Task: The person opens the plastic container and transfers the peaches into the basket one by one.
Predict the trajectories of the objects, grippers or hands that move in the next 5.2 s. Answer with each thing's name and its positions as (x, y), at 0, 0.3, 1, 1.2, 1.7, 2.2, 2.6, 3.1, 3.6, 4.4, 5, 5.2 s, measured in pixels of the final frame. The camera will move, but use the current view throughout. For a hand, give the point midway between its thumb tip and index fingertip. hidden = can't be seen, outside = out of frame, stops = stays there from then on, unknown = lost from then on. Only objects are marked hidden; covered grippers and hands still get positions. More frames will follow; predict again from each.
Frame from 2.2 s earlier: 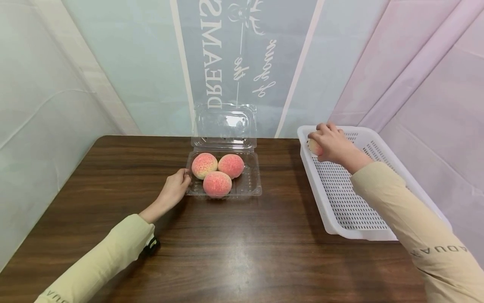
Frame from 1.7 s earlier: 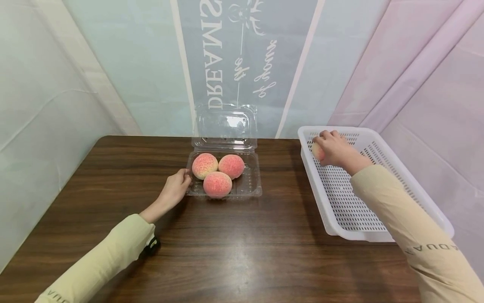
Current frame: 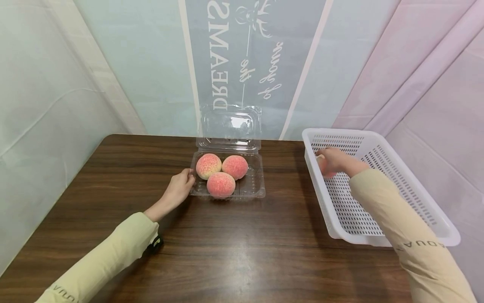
right hand: (325, 164) (325, 162) (329, 159) (329, 158) (329, 155) (329, 153) (330, 153) (329, 154) (329, 154) (325, 153) (322, 154) (320, 153)

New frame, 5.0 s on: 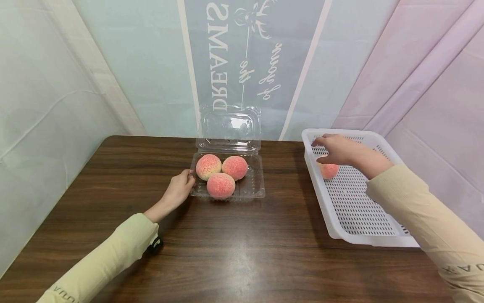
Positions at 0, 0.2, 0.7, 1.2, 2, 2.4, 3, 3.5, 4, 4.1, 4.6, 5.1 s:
right hand: (321, 154) (319, 154) (312, 155) (308, 155) (298, 157) (294, 157) (286, 156) (281, 157) (275, 157) (274, 157) (270, 158) (265, 161)

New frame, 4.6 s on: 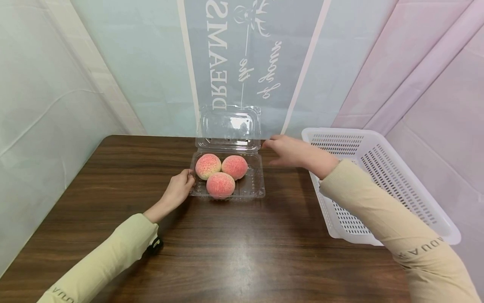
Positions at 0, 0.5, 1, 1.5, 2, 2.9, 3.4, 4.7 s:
right hand: (270, 157) (265, 159) (262, 161) (259, 164) (254, 167) (247, 166) (242, 166) (234, 170)

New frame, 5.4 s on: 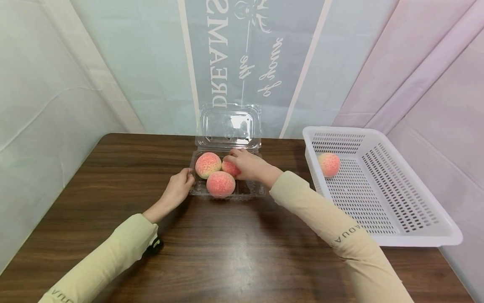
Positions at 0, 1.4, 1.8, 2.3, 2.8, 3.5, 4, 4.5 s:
pink and yellow peach: (234, 167) (237, 171) (237, 171) (237, 170) (239, 167) (241, 165) stops
right hand: (232, 170) (234, 177) (235, 177) (236, 176) (237, 173) (241, 171) (244, 168) (244, 165)

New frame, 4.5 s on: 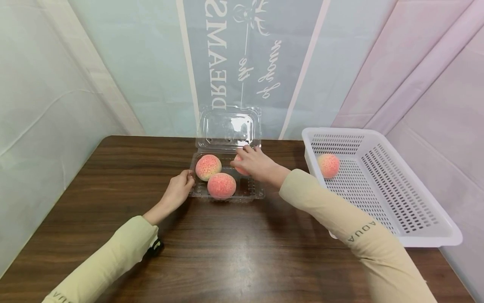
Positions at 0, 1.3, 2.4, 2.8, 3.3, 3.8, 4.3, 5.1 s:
pink and yellow peach: (244, 164) (245, 161) (250, 156) (253, 154) (254, 154) (257, 153) (260, 153) (267, 152)
right hand: (244, 167) (242, 167) (250, 164) (254, 161) (255, 160) (258, 158) (262, 160) (265, 160)

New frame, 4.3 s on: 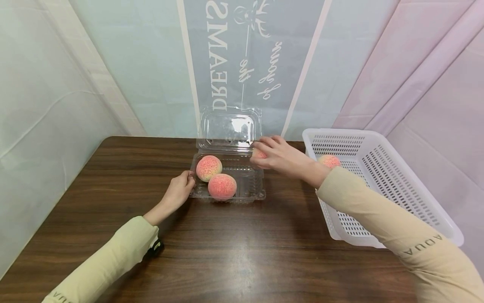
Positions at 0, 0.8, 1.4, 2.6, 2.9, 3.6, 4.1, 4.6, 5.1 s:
pink and yellow peach: (261, 154) (267, 153) (270, 153) (282, 152) (284, 151) (291, 149) (296, 150) (302, 149) (306, 150)
right hand: (262, 161) (265, 161) (267, 161) (280, 158) (282, 157) (288, 155) (294, 155) (306, 153) (311, 154)

